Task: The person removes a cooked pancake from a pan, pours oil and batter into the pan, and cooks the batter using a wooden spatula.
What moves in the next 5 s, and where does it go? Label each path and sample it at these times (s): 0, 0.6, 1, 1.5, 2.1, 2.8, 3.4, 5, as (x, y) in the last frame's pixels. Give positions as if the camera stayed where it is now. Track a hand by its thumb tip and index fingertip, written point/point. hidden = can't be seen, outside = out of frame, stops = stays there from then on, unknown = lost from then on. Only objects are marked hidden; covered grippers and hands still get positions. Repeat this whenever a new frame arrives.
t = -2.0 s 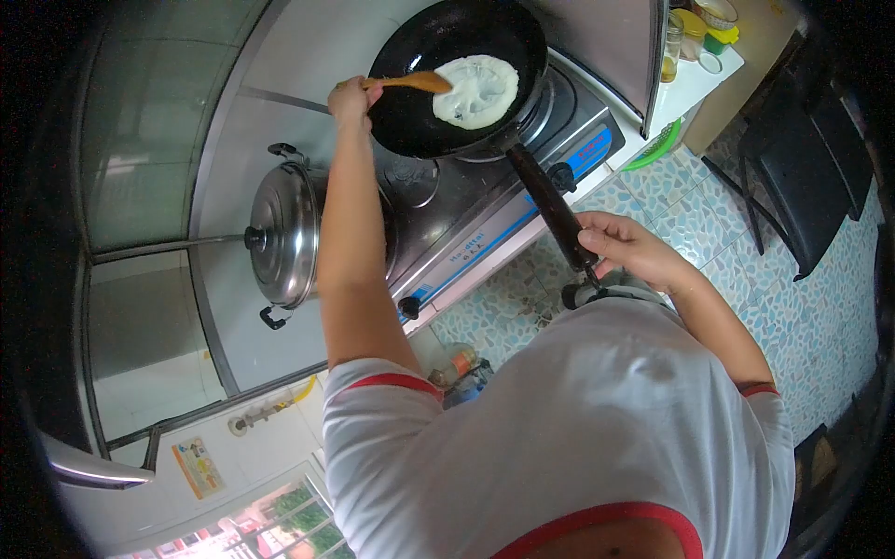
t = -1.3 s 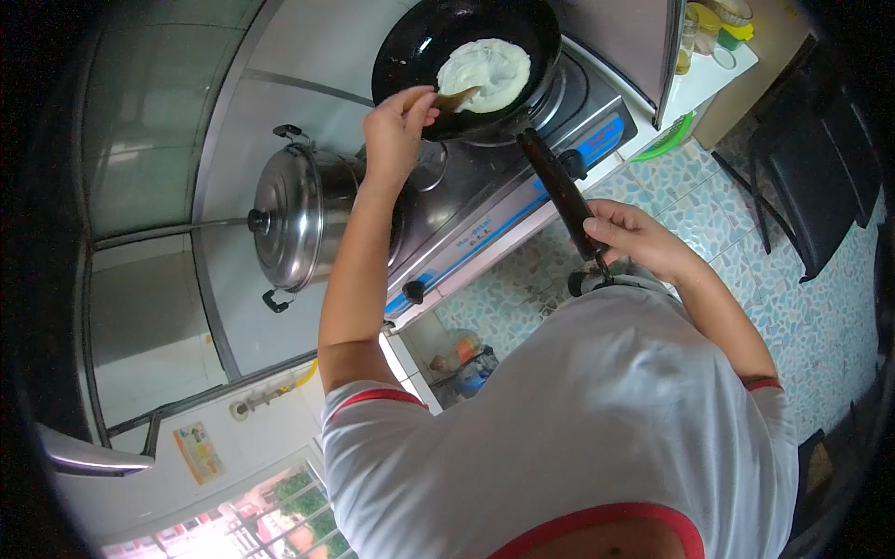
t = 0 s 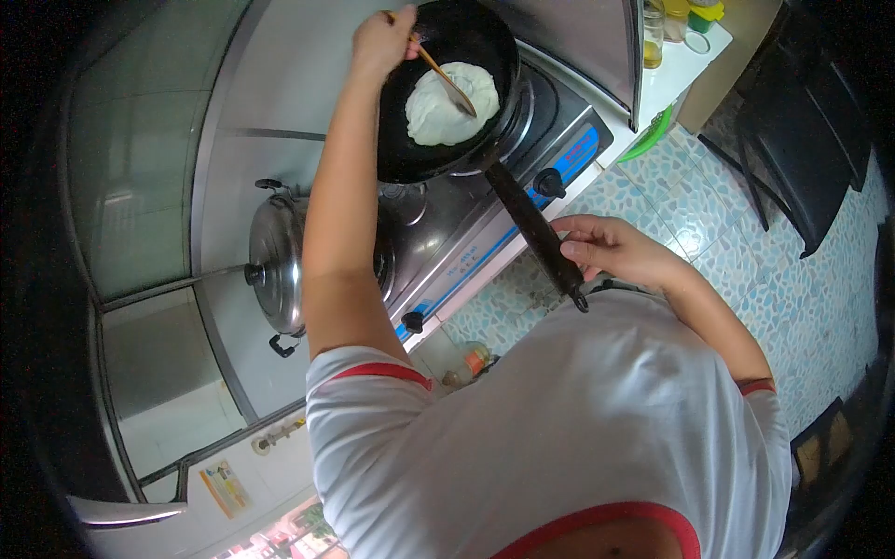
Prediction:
wooden spatula: (445, 80) (403, 53) (436, 65) (401, 66) (380, 120) (450, 116) (387, 98) (454, 94)
left hand: (409, 8)/(407, 28) (371, 17)/(366, 23) (383, 29)/(384, 33) (334, 59)/(338, 62) (341, 140)/(347, 133) (410, 146)/(418, 145) (333, 113)/(340, 112) (442, 45)/(440, 53)
right hand: (566, 249)/(552, 231) (558, 247)/(546, 230) (555, 247)/(543, 229) (557, 246)/(542, 233) (556, 252)/(542, 243) (555, 250)/(543, 245) (550, 250)/(539, 246) (710, 219)/(696, 213)

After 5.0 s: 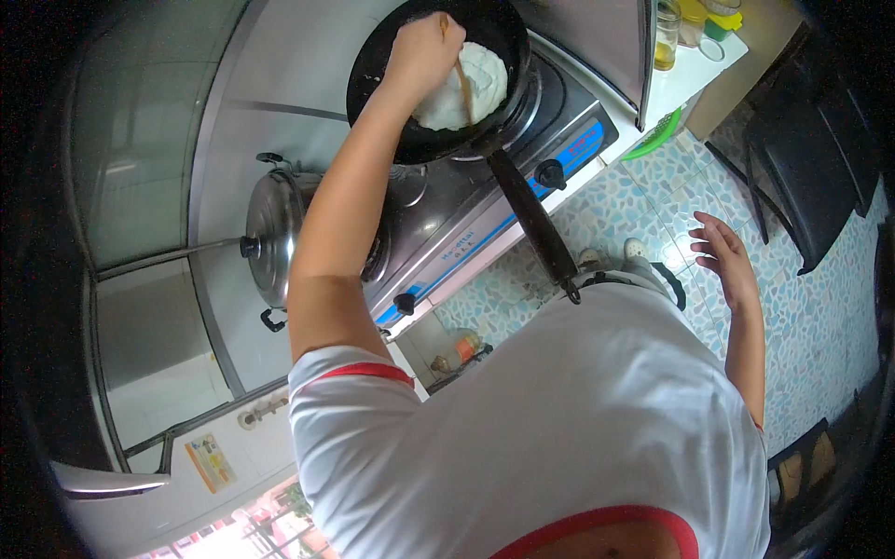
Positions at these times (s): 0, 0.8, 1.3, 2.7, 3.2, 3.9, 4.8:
wooden spatula: (461, 78) (458, 31) (456, 33) (390, 123) (407, 87) (448, 63) (448, 133)
left hand: (452, 28)/(450, 36) outside outside (351, 129)/(339, 135) (391, 108)/(390, 105) (429, 89)/(430, 92) (412, 148)/(409, 148)
right hand: (709, 223)/(696, 216) (721, 224)/(707, 217) (716, 222)/(703, 214) (717, 231)/(705, 222) (714, 223)/(701, 215) (698, 210)/(684, 201) (704, 216)/(694, 206)

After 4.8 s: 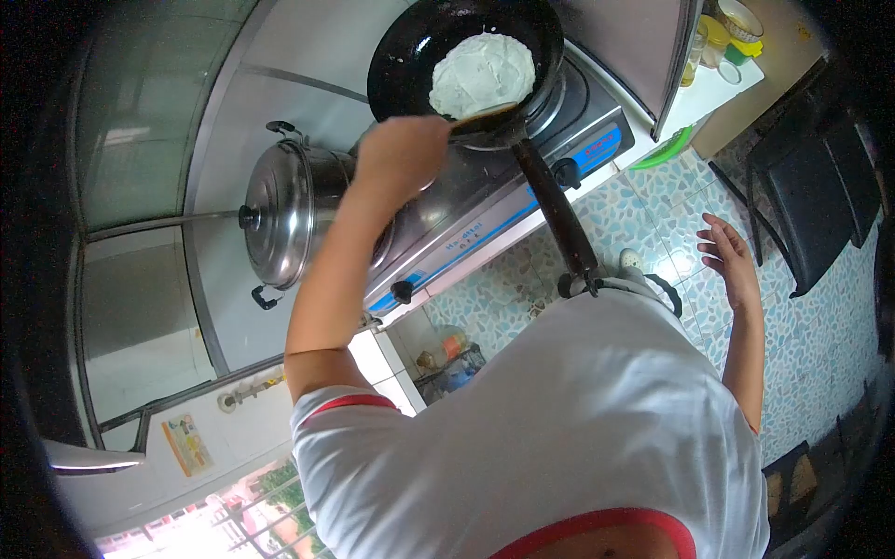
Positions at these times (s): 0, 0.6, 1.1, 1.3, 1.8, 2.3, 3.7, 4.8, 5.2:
wooden spatula: (478, 116) (471, 83) (508, 55) (483, 28) (450, 31) (410, 97) (477, 119) (412, 112) (450, 95)
left hand: (442, 126)/(436, 126) (453, 61)/(440, 63) (514, 2)/(499, 15) outside (394, 31)/(397, 31) (372, 105)/(355, 110) (446, 128)/(437, 127) (388, 129)/(386, 123) (480, 157)/(455, 151)
right hand: (715, 226)/(705, 216) (725, 229)/(713, 219) (736, 234)/(724, 225) (737, 241)/(725, 232) (727, 227)/(715, 218) (727, 238)/(717, 229) (621, 218)/(608, 208) (635, 130)/(624, 123) (464, 130)/(466, 145)

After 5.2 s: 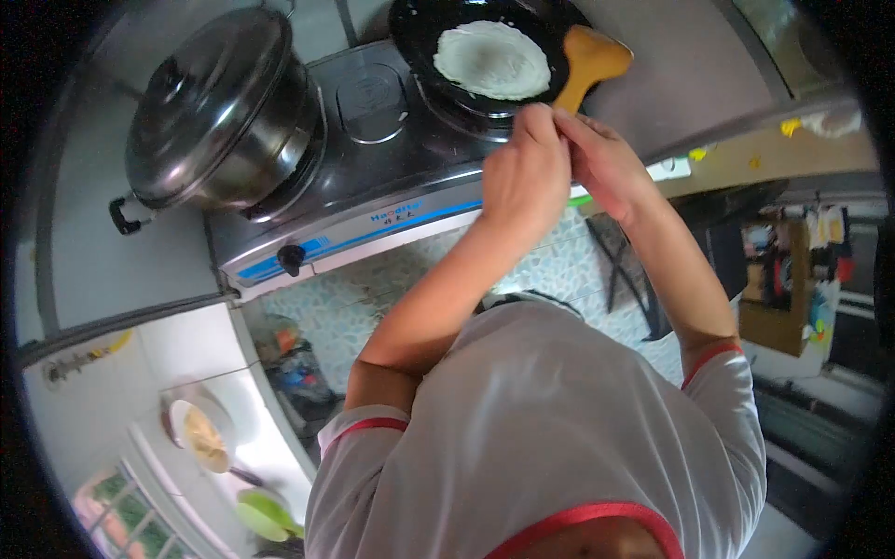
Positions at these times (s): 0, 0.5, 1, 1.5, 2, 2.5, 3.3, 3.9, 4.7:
wooden spatula: (579, 77) (535, 82) (558, 109) (562, 116) (556, 115) (559, 115) (556, 108) (565, 107) (549, 33)
left hand: (565, 139)/(542, 120) (515, 225)/(507, 222) (536, 194)/(529, 206) (535, 191)/(536, 201) (535, 189)/(534, 202) (533, 190)/(532, 205) (533, 193)/(533, 201) (537, 197)/(531, 210) (567, 102)/(534, 57)
right hand: (566, 110)/(541, 121) (588, 97)/(572, 108) (598, 110)/(596, 120) (588, 115)/(590, 123) (587, 115)/(591, 124) (589, 114)/(591, 124) (591, 109)/(591, 121) (595, 108)/(595, 120) (552, 70)/(525, 78)

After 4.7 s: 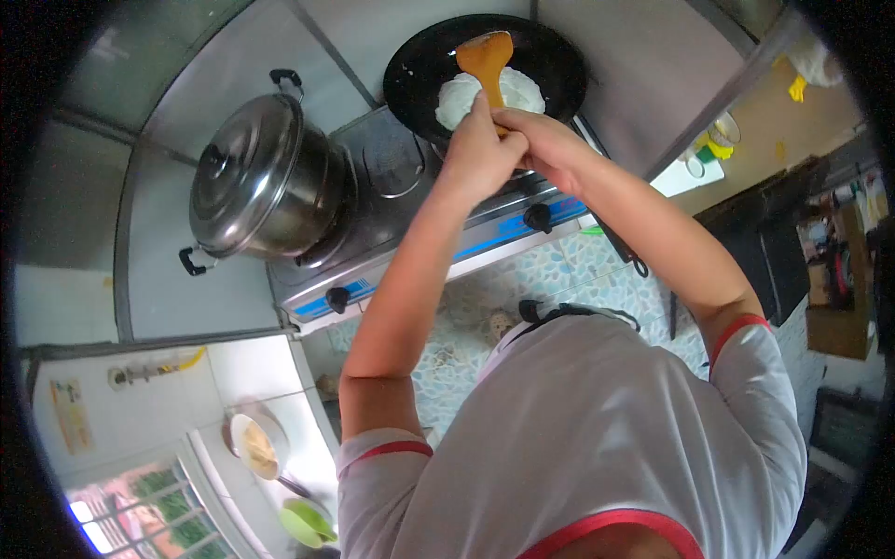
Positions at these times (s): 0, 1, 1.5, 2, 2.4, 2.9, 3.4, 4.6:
wooden spatula: (488, 73) (462, 85) (513, 80) (461, 73) (469, 129) (509, 120) (470, 139) (460, 132)
black wok with long handle: (484, 77) (491, 87) stops
left hand: (518, 133)/(488, 98) (434, 91)/(430, 88) (487, 95)/(479, 95) (433, 81)/(429, 77) (444, 114)/(436, 119) (476, 125)/(473, 122) (436, 135)/(444, 134) (434, 127)/(439, 125)
right hand: (496, 108)/(482, 120) (603, 220)/(586, 195) stops

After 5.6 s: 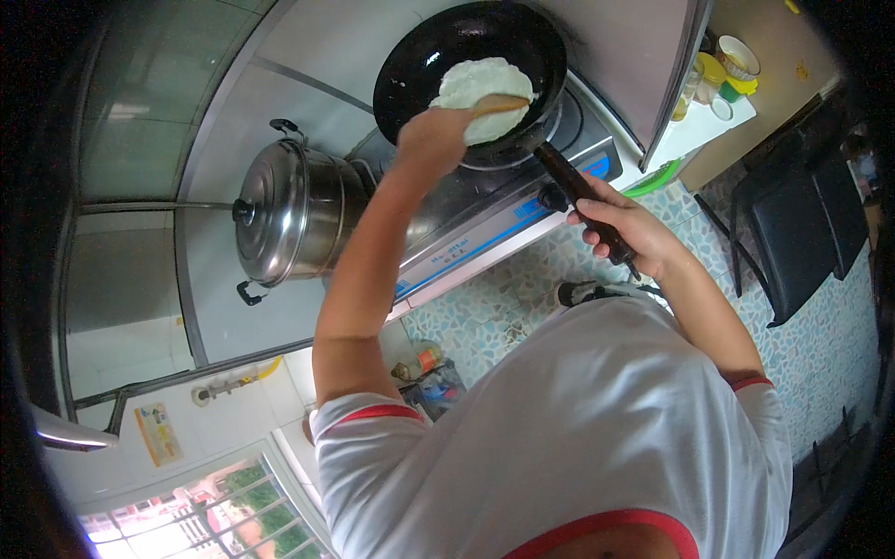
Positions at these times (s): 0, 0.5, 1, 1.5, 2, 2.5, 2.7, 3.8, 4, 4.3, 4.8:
wooden spatula: (492, 105) (417, 99) (420, 107) (407, 156) (370, 158) (363, 189) (372, 171) (411, 170) (423, 192) (414, 192) (363, 167)
left hand: (455, 123)/(465, 119) (388, 118)/(394, 109) (378, 135)/(396, 142) (389, 202)/(383, 184) (357, 215)/(353, 203) (365, 240)/(350, 225) (371, 227)/(357, 212) (421, 214)/(432, 233) (439, 236)/(450, 253) (438, 237)/(449, 251) (373, 217)/(365, 205)

